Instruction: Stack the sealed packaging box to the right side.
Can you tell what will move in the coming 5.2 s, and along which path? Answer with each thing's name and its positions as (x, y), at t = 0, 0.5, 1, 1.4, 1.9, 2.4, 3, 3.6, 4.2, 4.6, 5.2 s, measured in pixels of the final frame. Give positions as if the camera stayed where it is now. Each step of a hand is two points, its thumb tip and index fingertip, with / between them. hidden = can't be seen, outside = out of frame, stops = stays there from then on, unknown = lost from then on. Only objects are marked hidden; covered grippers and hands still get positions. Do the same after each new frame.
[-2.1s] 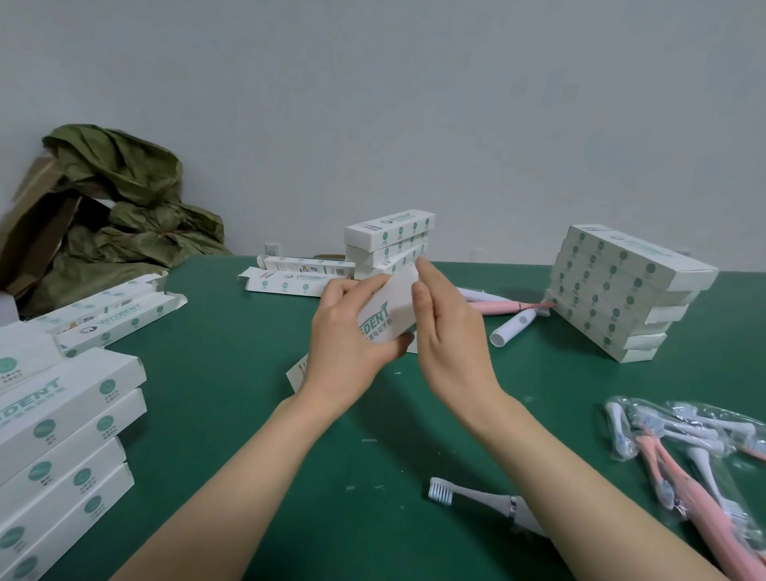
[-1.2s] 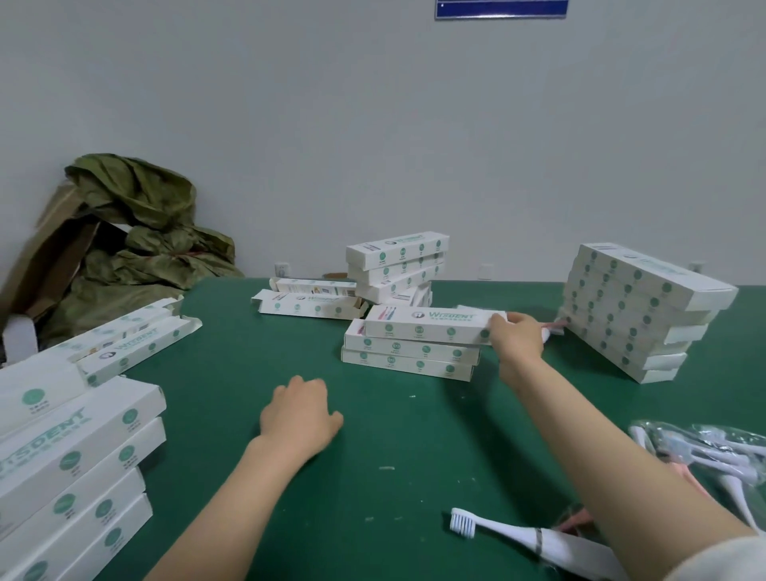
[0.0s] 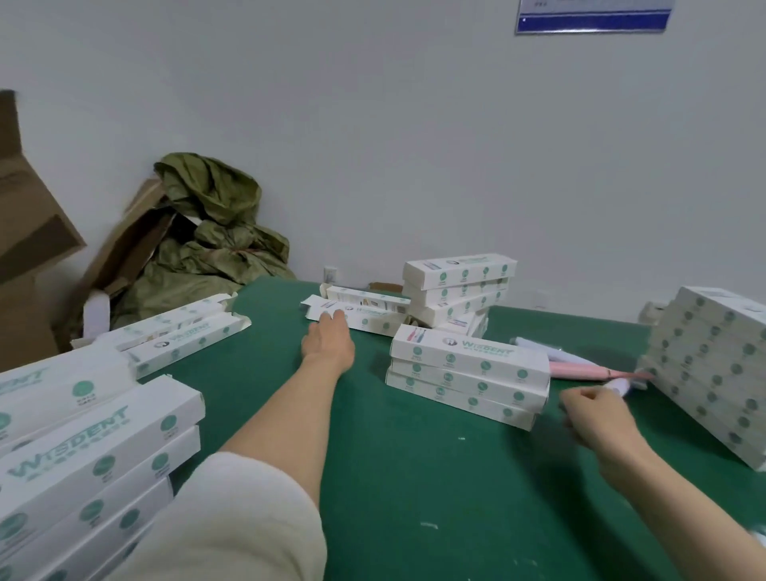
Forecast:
white Wisdent toothbrush box: (357, 317) (360, 314) (340, 341) (315, 311) (454, 347) (481, 319) (422, 362) (463, 351) (507, 320) (503, 339) (479, 397)
left hand: (341, 338)/(336, 319) (376, 327)/(371, 307) (384, 345)/(359, 328) (352, 287)/(309, 281) (508, 382)/(475, 296) (439, 258)/(417, 240) (518, 360)/(508, 285) (516, 362)/(497, 296) (522, 337)/(511, 277) (464, 309)/(429, 239) (499, 386)/(538, 355)
right hand: (565, 407)/(569, 405) (538, 429)/(544, 416) (538, 439)/(538, 421) (562, 439)/(549, 420) (527, 320)/(526, 322) (520, 358)/(511, 366) (539, 297)/(494, 312) (505, 312)/(489, 269) (533, 292)/(515, 249) (534, 347)/(522, 359) (537, 359)/(520, 361)

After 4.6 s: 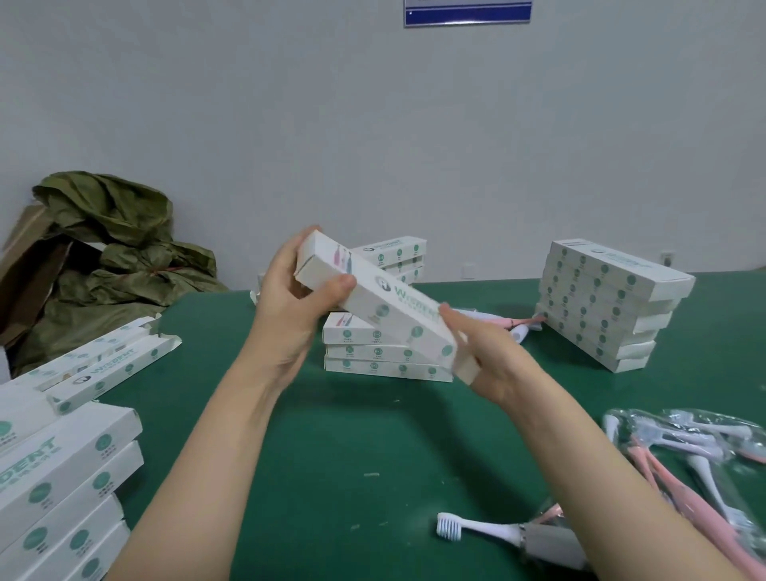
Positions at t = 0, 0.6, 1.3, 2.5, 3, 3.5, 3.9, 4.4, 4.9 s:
white Wisdent toothbrush box: (383, 302) (366, 344) (403, 344) (334, 396) (328, 408) (328, 383) (369, 366) (370, 347) (377, 363)
pink electric toothbrush: (694, 506) (694, 506) (694, 506) (527, 574) outside (613, 303) (497, 328) (411, 361) (427, 376)
wrapped pink brush head: (646, 473) (646, 473) (646, 473) (646, 473) (646, 473) (646, 473) (646, 473) (646, 473) (479, 368)
wrapped white brush head: (610, 428) (610, 428) hidden (451, 430) (454, 439) stops
wrapped white brush head: (670, 436) (670, 436) (670, 436) (496, 414) (522, 425) stops
wrapped white brush head: (709, 425) (709, 425) (709, 425) (564, 426) stops
wrapped pink brush head: (748, 453) (748, 453) (748, 453) (608, 485) stops
left hand: (362, 286)/(327, 231) (404, 345)/(428, 313) (433, 358)/(436, 315) (413, 395)/(413, 347) (402, 395)/(398, 348) (401, 378)/(396, 329) (435, 362)/(431, 310) (411, 335)/(399, 282) (430, 367)/(417, 305)
right hand: (434, 309)/(426, 321) (436, 318)/(421, 322) (439, 314)/(418, 327) (497, 430)/(511, 418) (530, 516)/(480, 540) (548, 280)/(553, 274) (446, 304)/(446, 300) (461, 414)/(458, 419) (453, 363)/(450, 381)

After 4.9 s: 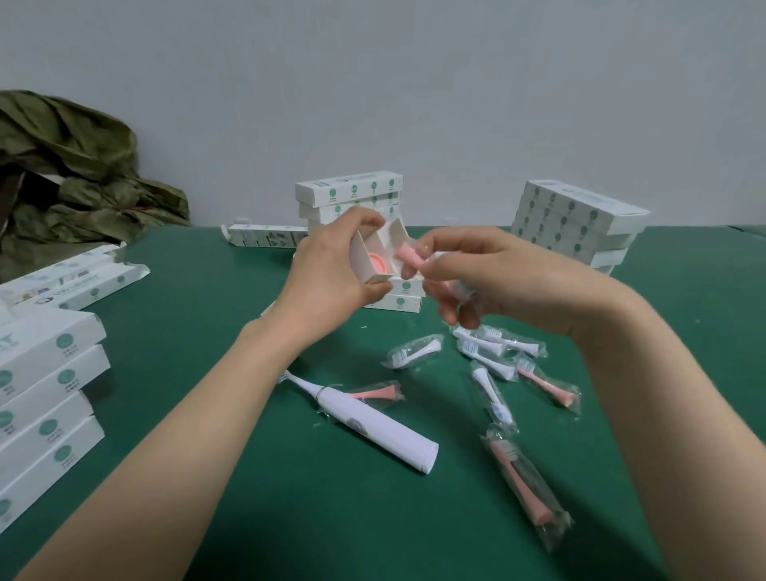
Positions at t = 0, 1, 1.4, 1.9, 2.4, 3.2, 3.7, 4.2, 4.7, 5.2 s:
white Wisdent toothbrush box: (341, 278) (340, 275) (342, 273) (342, 284) (332, 271) (315, 280) (333, 279) (345, 270) (347, 270) (351, 269)
pink electric toothbrush: (378, 264) (376, 258) (374, 255) (377, 267) (349, 265) hidden hidden hidden (383, 249) (382, 242)
wrapped pink brush head: (433, 271) (384, 252) (374, 234) (378, 253) hidden hidden hidden hidden hidden hidden
wrapped pink brush head: (375, 393) (375, 393) (375, 393) (375, 393) (375, 393) (328, 238) (393, 213) (398, 216) (385, 233) hidden
left hand: (393, 283)/(383, 222) (399, 291)/(389, 216) (396, 285)/(382, 209) (399, 296)/(389, 218) (364, 291)/(350, 216) (366, 288)/(361, 266) (397, 292)/(376, 226) (407, 285)/(381, 212) (405, 280)/(376, 211) (411, 279)/(383, 205)
right hand: (410, 267)/(406, 286) (395, 242)/(377, 236) (383, 232)/(379, 222) (375, 237)/(364, 242) (383, 363)/(367, 360) (352, 245)/(334, 264) (391, 223)/(385, 228) (392, 224)/(385, 228) (390, 208)/(398, 194) (392, 212)/(379, 205)

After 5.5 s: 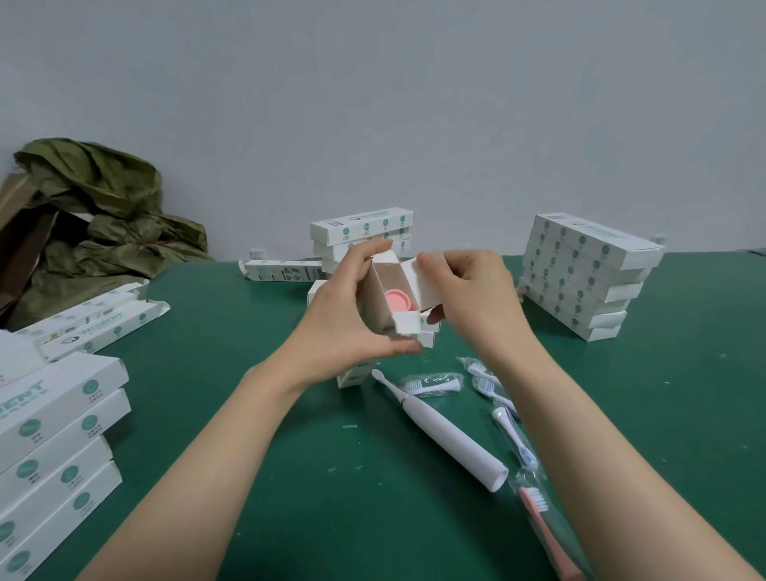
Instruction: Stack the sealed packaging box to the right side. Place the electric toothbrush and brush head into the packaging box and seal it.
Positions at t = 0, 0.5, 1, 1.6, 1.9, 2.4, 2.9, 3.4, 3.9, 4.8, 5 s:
white Wisdent toothbrush box: (377, 311) (378, 311) (388, 305) (357, 257) (377, 261) (358, 258) (354, 261) (408, 282) stops
white Wisdent toothbrush box: (283, 271) (283, 271) (283, 271) (283, 271) (283, 271) (283, 271) (295, 266) (249, 280) (279, 223) hidden (271, 241)
left hand: (429, 349)/(405, 239) (417, 283)/(414, 267) (418, 336)/(393, 278) (288, 248)/(270, 219) (253, 329)/(255, 319) (292, 266)/(280, 241) (292, 280)/(294, 263) (246, 295)/(244, 290) (271, 287)/(289, 242) (332, 198)/(312, 154) (387, 231)/(378, 201)
right hand: (423, 250)/(436, 291) (421, 226)/(389, 268) (421, 251)/(411, 226) (424, 247)/(425, 237) (437, 257)/(437, 256) (437, 264)/(430, 268) (434, 271)/(427, 275) (425, 261)/(429, 265) (365, 222)/(375, 238) (365, 242)/(357, 248) (394, 203)/(349, 235)

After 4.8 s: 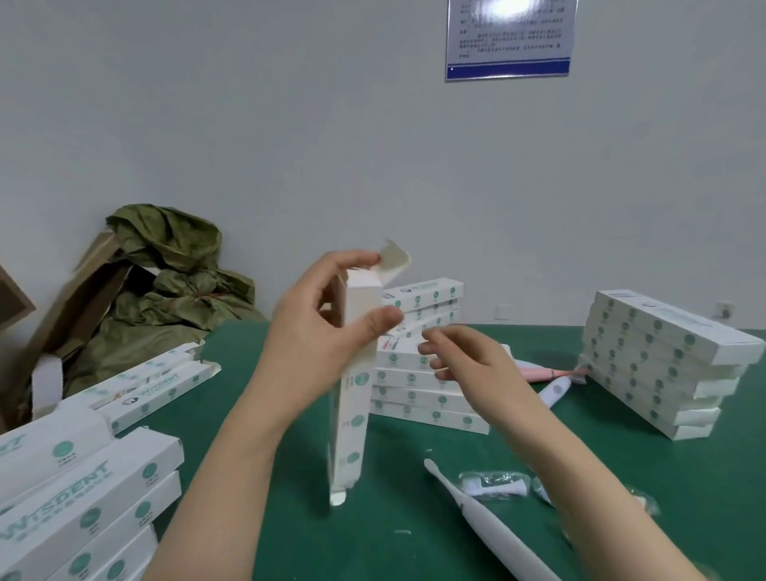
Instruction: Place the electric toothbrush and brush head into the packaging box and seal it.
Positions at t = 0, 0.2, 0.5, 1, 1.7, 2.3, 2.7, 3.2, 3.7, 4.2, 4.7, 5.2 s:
white Wisdent toothbrush box: (356, 377) (392, 402) (389, 381) (393, 392) hidden (479, 402) (467, 469) (484, 485) outside (403, 500) (453, 507) (504, 523)
white electric toothbrush: (497, 533) (497, 533) (497, 533) (497, 533) (497, 533) (497, 533) (497, 533) (497, 533) (497, 533) (532, 366) (443, 338) (420, 353)
wrapped white brush head: (494, 485) (494, 485) (494, 485) (494, 485) (494, 485) (494, 485) (494, 485) (494, 485) (494, 485) (494, 485) (494, 485) (479, 499)
left hand: (413, 305)/(390, 257) (462, 332)/(450, 296) (465, 347)/(420, 306) (460, 354)/(420, 323) (358, 259)/(333, 255) (389, 323)/(357, 287) (466, 390)/(458, 325) (478, 348)/(459, 352) (436, 368)/(438, 347) (411, 401)/(410, 363) (452, 392)/(449, 355) (449, 388)/(448, 344)
right hand: (428, 329)/(419, 334) (462, 294)/(411, 320) (445, 318)/(418, 280) (451, 320)/(421, 285) (430, 369)/(428, 418) (468, 346)/(476, 344) (485, 353)/(480, 351) (483, 349)/(465, 332) (501, 534)/(537, 528) (578, 343)/(588, 339) (475, 349)/(475, 322) (472, 496)/(490, 504)

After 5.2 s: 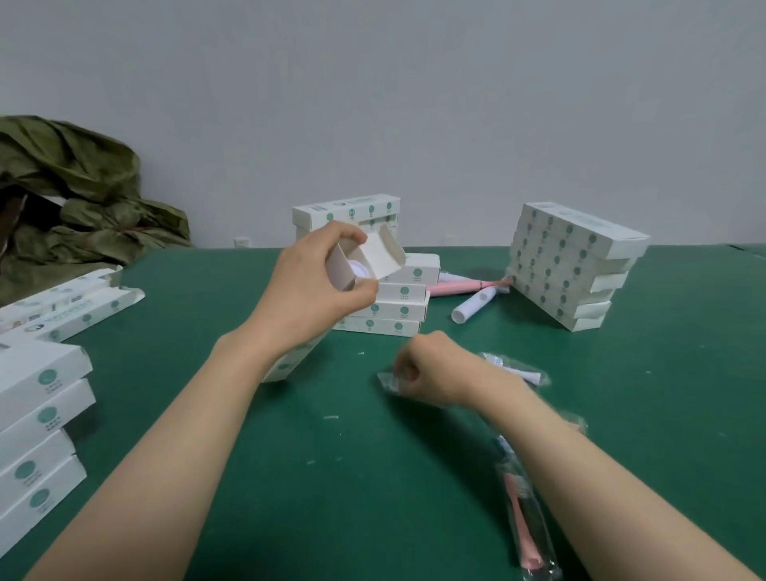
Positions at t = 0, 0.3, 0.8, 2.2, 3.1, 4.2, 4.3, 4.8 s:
white Wisdent toothbrush box: (329, 300) (333, 297) (350, 303) (365, 306) (366, 303) (367, 299) (368, 300) (357, 297)
white electric toothbrush: (358, 270) (367, 273) (389, 282) (398, 291) (398, 285) (396, 280) (403, 285) hidden
wrapped white brush head: (401, 383) (424, 272) (423, 247) hidden hidden hidden hidden hidden
wrapped white brush head: (480, 384) (480, 384) hidden (484, 386) (419, 243) hidden hidden hidden
left hand: (368, 281)/(367, 238) (378, 285)/(374, 239) (407, 303)/(402, 247) (412, 305)/(411, 248) (412, 298)/(389, 233) (414, 292)/(394, 231) (422, 307)/(399, 232) (402, 271)/(393, 263)
right hand: (394, 381)/(410, 386) (410, 254)/(416, 248) (430, 237)/(454, 225) (461, 380)/(481, 366) (439, 225)/(433, 216) (432, 254)/(434, 243) (436, 262)/(423, 286) (405, 236)/(392, 278)

